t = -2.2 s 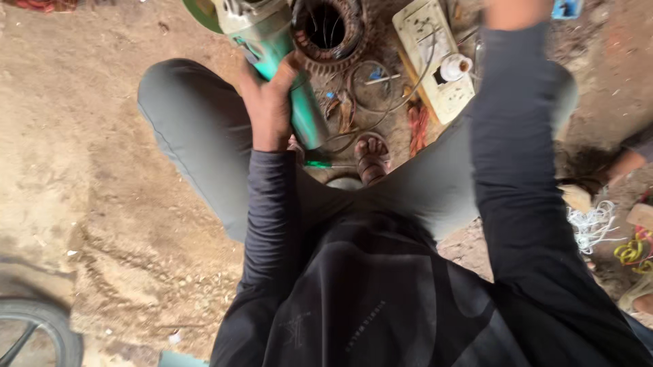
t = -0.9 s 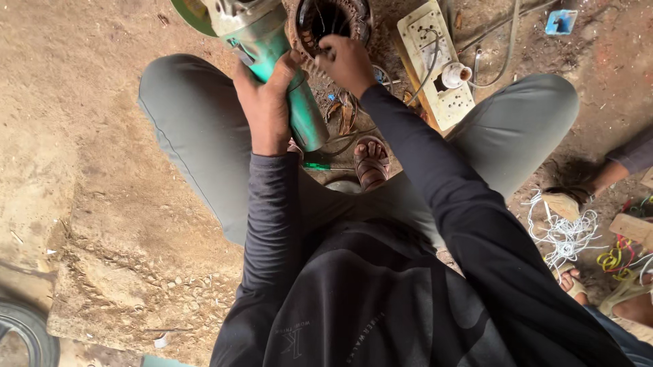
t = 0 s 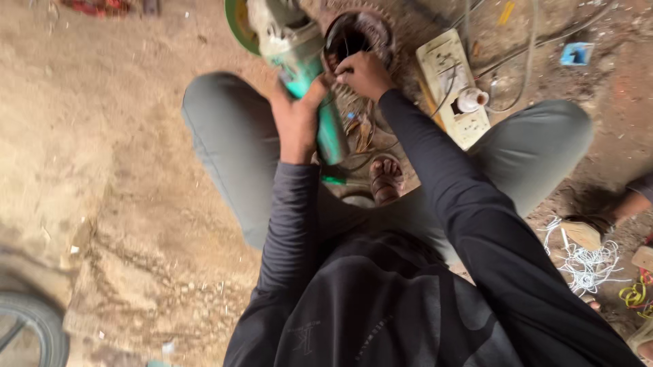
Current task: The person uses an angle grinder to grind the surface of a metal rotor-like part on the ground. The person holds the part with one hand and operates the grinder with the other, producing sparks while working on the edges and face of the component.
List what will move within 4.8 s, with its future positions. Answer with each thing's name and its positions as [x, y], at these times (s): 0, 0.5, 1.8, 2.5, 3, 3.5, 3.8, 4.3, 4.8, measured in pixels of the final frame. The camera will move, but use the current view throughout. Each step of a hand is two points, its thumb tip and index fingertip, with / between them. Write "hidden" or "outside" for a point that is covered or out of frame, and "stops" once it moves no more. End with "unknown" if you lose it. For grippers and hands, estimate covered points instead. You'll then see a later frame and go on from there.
green angle grinder: [300, 73] [286, 74] [291, 85] [313, 84] [293, 48] [287, 49] [290, 54] [288, 50] [285, 44]
left hand: [314, 80]/[296, 66] [313, 82]/[298, 70] [313, 93]/[298, 83] [335, 91]/[317, 81] [314, 56]/[301, 49] [310, 50]/[296, 43] [309, 50]/[298, 43] [311, 46]/[295, 37] [311, 45]/[294, 35]
right hand: [329, 75]/[331, 70] [336, 63]/[335, 58] [329, 68]/[332, 69] [354, 36]/[351, 28] [328, 47]/[333, 46] [346, 20]/[359, 28] [330, 53]/[342, 42] [330, 47]/[334, 46] [332, 47]/[341, 50]

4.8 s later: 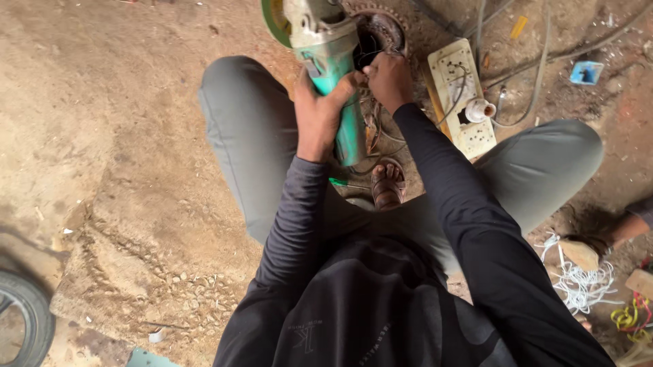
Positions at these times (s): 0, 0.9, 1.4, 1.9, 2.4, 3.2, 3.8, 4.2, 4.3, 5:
left hand: [356, 76]/[339, 63] [352, 80]/[334, 58] [346, 85]/[324, 59] [349, 86]/[328, 61] [348, 85]/[324, 61] [344, 80]/[330, 67] [357, 79]/[345, 67] stops
right hand: [363, 72]/[371, 76] [361, 60]/[357, 64] [357, 62]/[356, 75] [350, 73]/[347, 71] [368, 71]/[368, 62] [368, 56]/[374, 51] [368, 37]/[374, 36] [372, 44]/[371, 36] [377, 36]/[377, 36] [347, 75]/[354, 87]

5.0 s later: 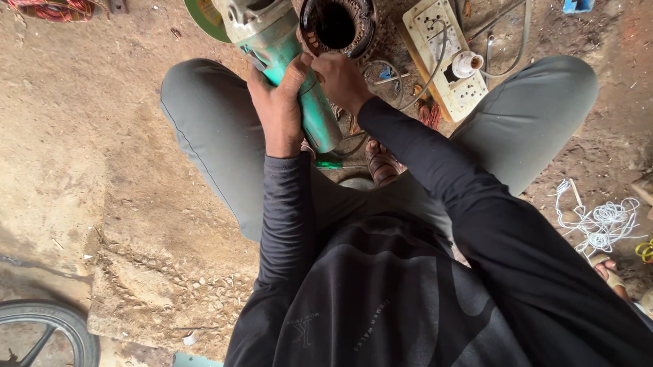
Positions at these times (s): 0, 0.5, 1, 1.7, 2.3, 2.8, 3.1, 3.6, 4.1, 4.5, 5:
green angle grinder: [280, 59] [280, 59] [291, 60] [367, 79] [358, 82] [355, 77] [353, 77] [354, 77] [354, 76] [357, 80] [359, 79]
left hand: [304, 60]/[291, 51] [306, 60]/[292, 51] [305, 62]/[293, 50] [349, 69]/[361, 60] [336, 62]/[364, 67] [325, 61]/[356, 61] [322, 62]/[354, 61] [328, 65]/[359, 68] [332, 61]/[362, 63] [331, 72]/[360, 71] [333, 70]/[363, 65]
right hand: [310, 57]/[321, 69] [323, 11]/[335, 17] unknown

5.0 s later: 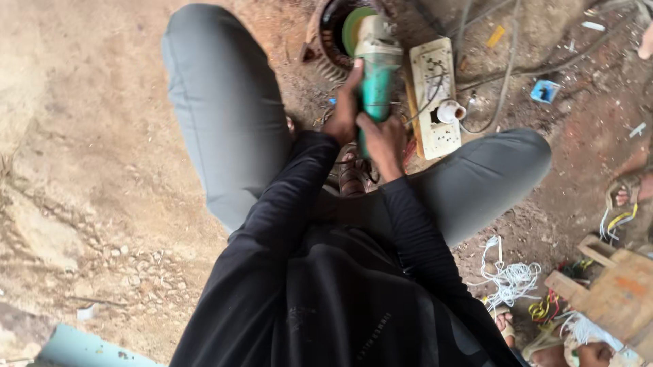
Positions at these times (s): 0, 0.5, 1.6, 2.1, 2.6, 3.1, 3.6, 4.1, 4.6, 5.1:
green angle grinder: [377, 82] [373, 72] [363, 64] [362, 65] [363, 68] [357, 66] [354, 66] stops
left hand: [356, 65]/[381, 71] [351, 67]/[372, 73] [352, 63]/[371, 78] [348, 66]/[371, 78] [351, 68]/[364, 77] [345, 58]/[361, 68] [342, 56]/[366, 71] [339, 59]/[361, 75] [337, 59]/[360, 79] [340, 59]/[358, 80]
right hand: [363, 118]/[371, 119] [368, 111]/[381, 116] [370, 107]/[380, 106] [365, 105]/[378, 106] [362, 104]/[372, 106] [358, 100]/[365, 103] [352, 103]/[367, 99] [348, 102]/[364, 105] [346, 98]/[362, 104] [344, 94]/[363, 102]

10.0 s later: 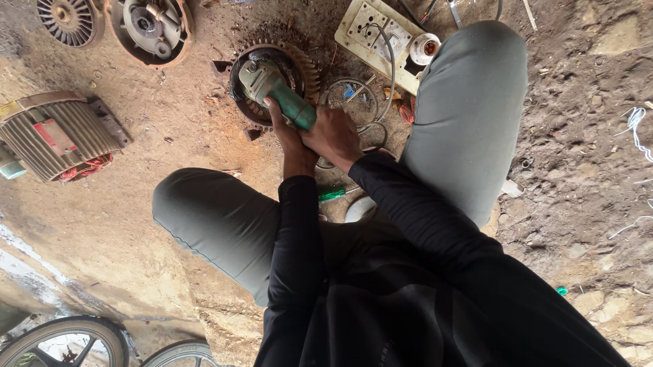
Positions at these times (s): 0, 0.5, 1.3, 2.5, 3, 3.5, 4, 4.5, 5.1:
green angle grinder: [282, 99] [280, 92] [278, 96] [183, 167] [179, 163] [179, 169] [177, 172] [172, 171] [170, 174]
left hand: [268, 104]/[301, 99] [267, 103]/[302, 97] [262, 114]/[302, 99] [204, 173]/[206, 160] [199, 168]/[198, 162] [197, 175]/[196, 164] [192, 174]/[195, 162] [195, 175]/[192, 162] [190, 174]/[190, 162]
right hand: [297, 131]/[318, 122] [297, 129]/[314, 118] [293, 129]/[308, 121] [243, 65]/[230, 57] [248, 70]/[242, 76] [241, 73]/[251, 82] [253, 83]/[256, 78] [226, 91]/[214, 78] [247, 77]/[241, 83]

